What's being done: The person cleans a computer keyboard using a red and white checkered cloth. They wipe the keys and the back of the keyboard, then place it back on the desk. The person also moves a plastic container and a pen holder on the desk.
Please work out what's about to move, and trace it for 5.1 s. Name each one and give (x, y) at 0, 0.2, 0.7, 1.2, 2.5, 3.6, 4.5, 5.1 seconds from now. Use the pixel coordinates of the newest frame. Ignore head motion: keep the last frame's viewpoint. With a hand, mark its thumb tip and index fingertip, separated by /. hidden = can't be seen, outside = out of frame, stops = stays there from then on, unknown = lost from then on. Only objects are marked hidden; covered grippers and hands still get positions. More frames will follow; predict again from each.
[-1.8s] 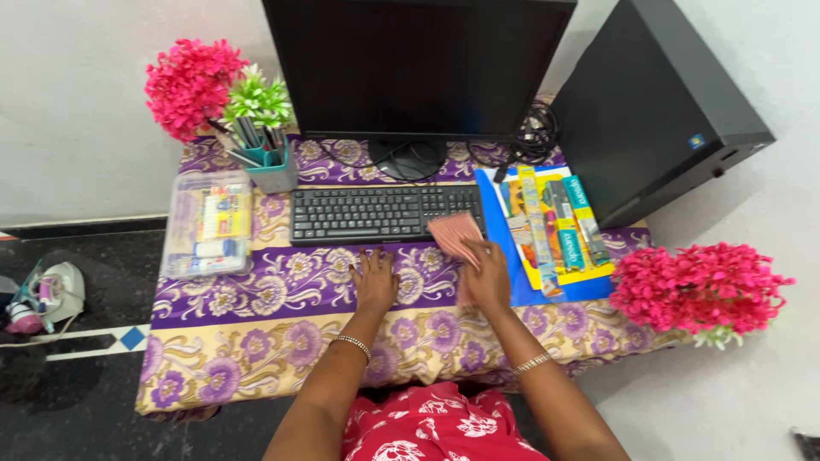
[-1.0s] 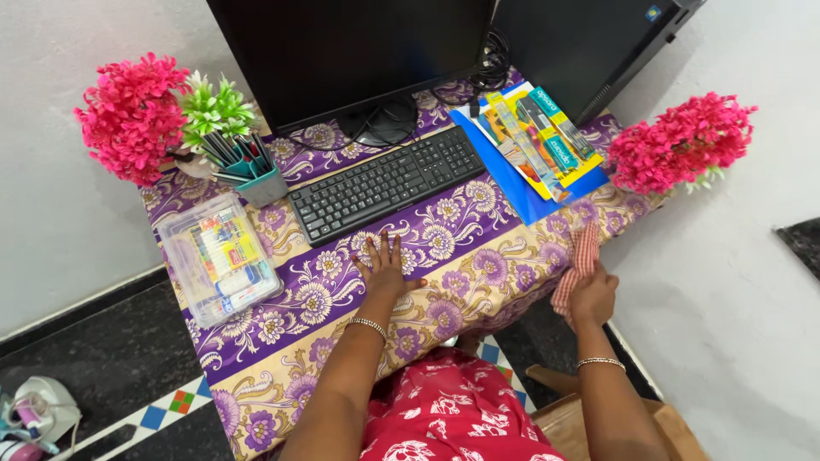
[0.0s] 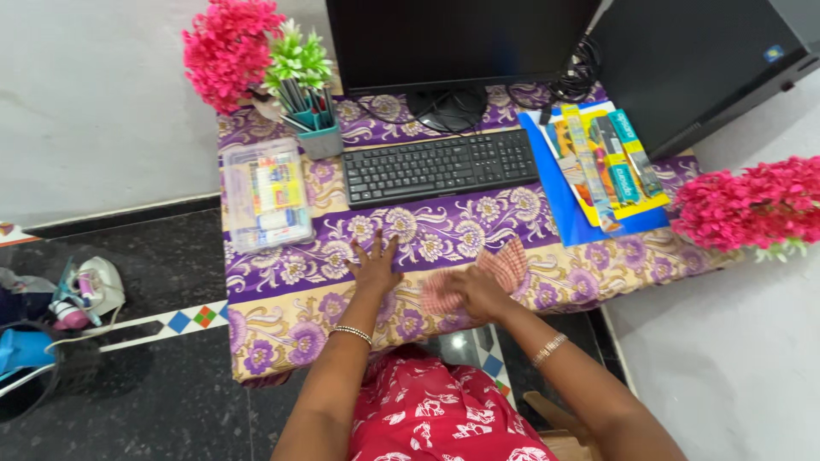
red and white checkered cloth: (482, 277) (536, 302) (418, 197) (412, 216) (481, 302) (338, 293) stops
clear plastic stationery box: (268, 195) (268, 195) (268, 195) (268, 195) (268, 195) (287, 188) stops
teal and grey pen holder: (316, 131) (316, 131) (316, 131) (316, 131) (316, 131) (316, 131) (334, 113) (355, 184)
left hand: (403, 277)/(397, 237) (407, 279)/(399, 238) (391, 293)/(384, 257) (324, 279)/(309, 249) (303, 275)/(300, 260) (277, 199)/(244, 185) (333, 126)/(325, 124) (346, 198)/(331, 181)
right hand: (456, 310)/(442, 296) (523, 325)/(507, 330) (429, 220)/(417, 199) (400, 237)/(393, 208) (429, 313)/(431, 303) (320, 202)/(325, 185) (354, 120)/(351, 120) (377, 196)/(375, 193)

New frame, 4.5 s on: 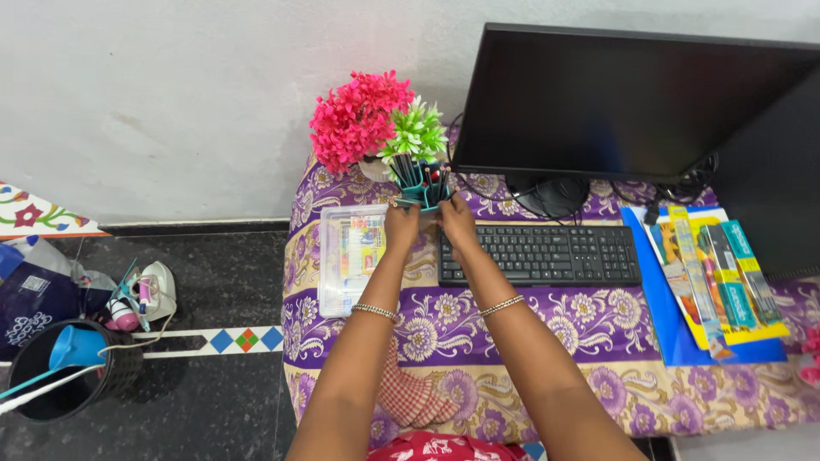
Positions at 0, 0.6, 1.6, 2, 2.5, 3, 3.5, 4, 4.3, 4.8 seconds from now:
teal and grey pen holder: (424, 195) (441, 284) (424, 332) (440, 344) (476, 352) (471, 260) (438, 202) (421, 190) (420, 196) (412, 201)
left hand: (418, 204)/(409, 199) (427, 294)/(413, 272) (414, 352)/(412, 295) (427, 358)/(426, 309) (468, 368)/(450, 304) (426, 277)/(419, 254) (426, 237)/(405, 210) (421, 222)/(391, 194) (424, 228)/(401, 202) (438, 262)/(421, 245)
right hand: (441, 202)/(437, 200) (458, 293)/(454, 287) (425, 349)/(445, 320) (425, 355)/(466, 324) (453, 362)/(505, 348) (448, 286)/(501, 259) (430, 229)/(456, 186) (429, 218)/(441, 167) (429, 222)/(437, 173) (600, 251)/(611, 237)

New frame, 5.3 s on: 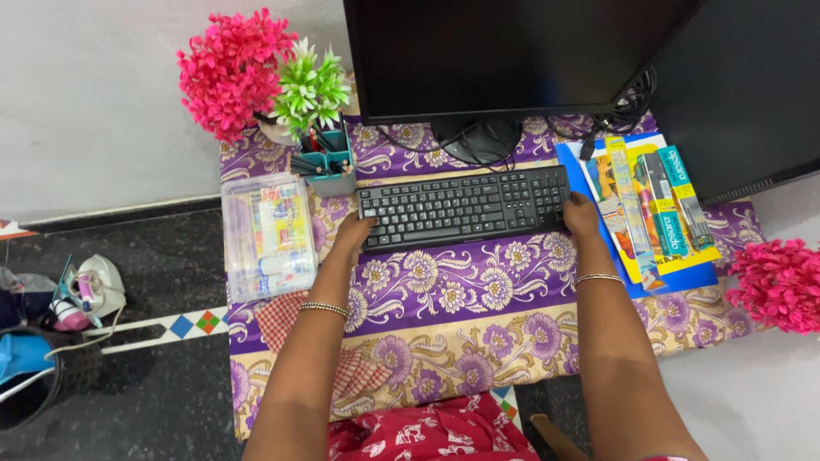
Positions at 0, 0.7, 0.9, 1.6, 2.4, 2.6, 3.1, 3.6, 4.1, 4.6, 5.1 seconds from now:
red and white checkered cloth: (343, 362) (343, 362) (343, 362) (343, 362) (343, 362) (343, 362) (343, 362) (343, 362) (324, 336) (379, 316) (393, 320)
clear plastic stationery box: (269, 237) (269, 237) (269, 237) (269, 237) (269, 237) (269, 237) (269, 237) (288, 220) (290, 251) (292, 255) (299, 258)
teal and grey pen holder: (327, 163) (327, 163) (327, 163) (332, 164) (344, 166) (348, 196) (356, 197) (356, 197) (356, 197) (356, 197) (352, 209)
black computer keyboard: (463, 207) (479, 260) (480, 262) (483, 252) stops
left hand: (375, 222)/(374, 215) (384, 280)/(384, 271) (385, 285)/(383, 275) (346, 200)/(314, 180) (333, 198)/(317, 179) (338, 230)/(320, 210) (291, 251)/(263, 230) (266, 269)/(246, 252) (263, 301)/(248, 282) (254, 311)/(236, 289) (340, 252)/(305, 197)
right hand: (563, 197)/(572, 187) (587, 261)/(589, 245) (587, 261)/(593, 243) (383, 201)/(382, 178) (363, 168)/(369, 161) (366, 196)/(373, 189) (386, 218)/(390, 210) (327, 258)/(332, 236) (308, 327)/(334, 299) (378, 344)/(384, 331) (379, 266)/(391, 239)

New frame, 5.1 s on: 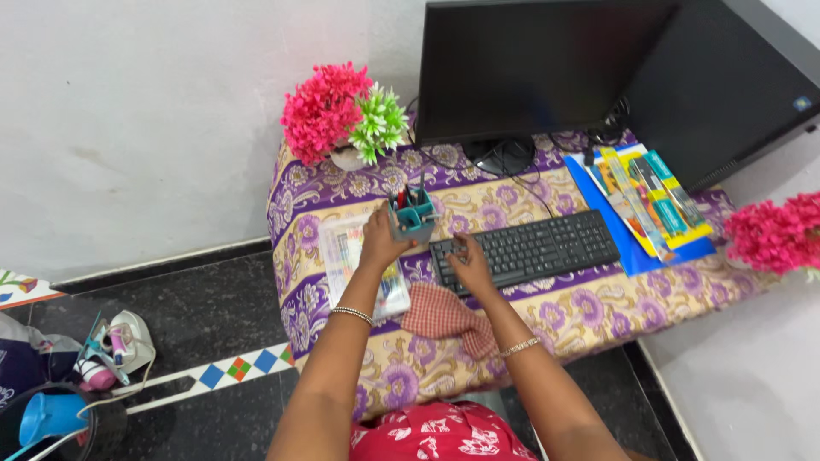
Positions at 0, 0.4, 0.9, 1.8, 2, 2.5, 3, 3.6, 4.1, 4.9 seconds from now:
red and white checkered cloth: (448, 318) (448, 318) (448, 318) (468, 322) (480, 330) (474, 310) (394, 277) (344, 285) (325, 241) (364, 152)
clear plastic stationery box: (359, 266) (359, 266) (359, 266) (370, 263) (373, 266) (391, 283) (387, 277) (383, 284) stops
teal and grey pen holder: (413, 216) (415, 198) (409, 171) (402, 184) stops
left hand: (415, 246)/(383, 201) (420, 217)/(389, 174) (415, 194)/(383, 148) (353, 284)/(334, 279) (351, 290)/(339, 293) (365, 303)/(354, 301) (368, 299)/(357, 294) (318, 278)/(320, 267) (273, 241)/(283, 223) (290, 108)/(296, 98)
right hand: (447, 256)/(456, 233) (425, 219)/(432, 194) (417, 195)/(424, 168) (429, 321)/(425, 292) (445, 325)/(438, 310) (469, 335)/(472, 315) (385, 287)/(396, 255) (319, 288)/(330, 264) (297, 253)/(305, 249) (339, 119)/(339, 118)

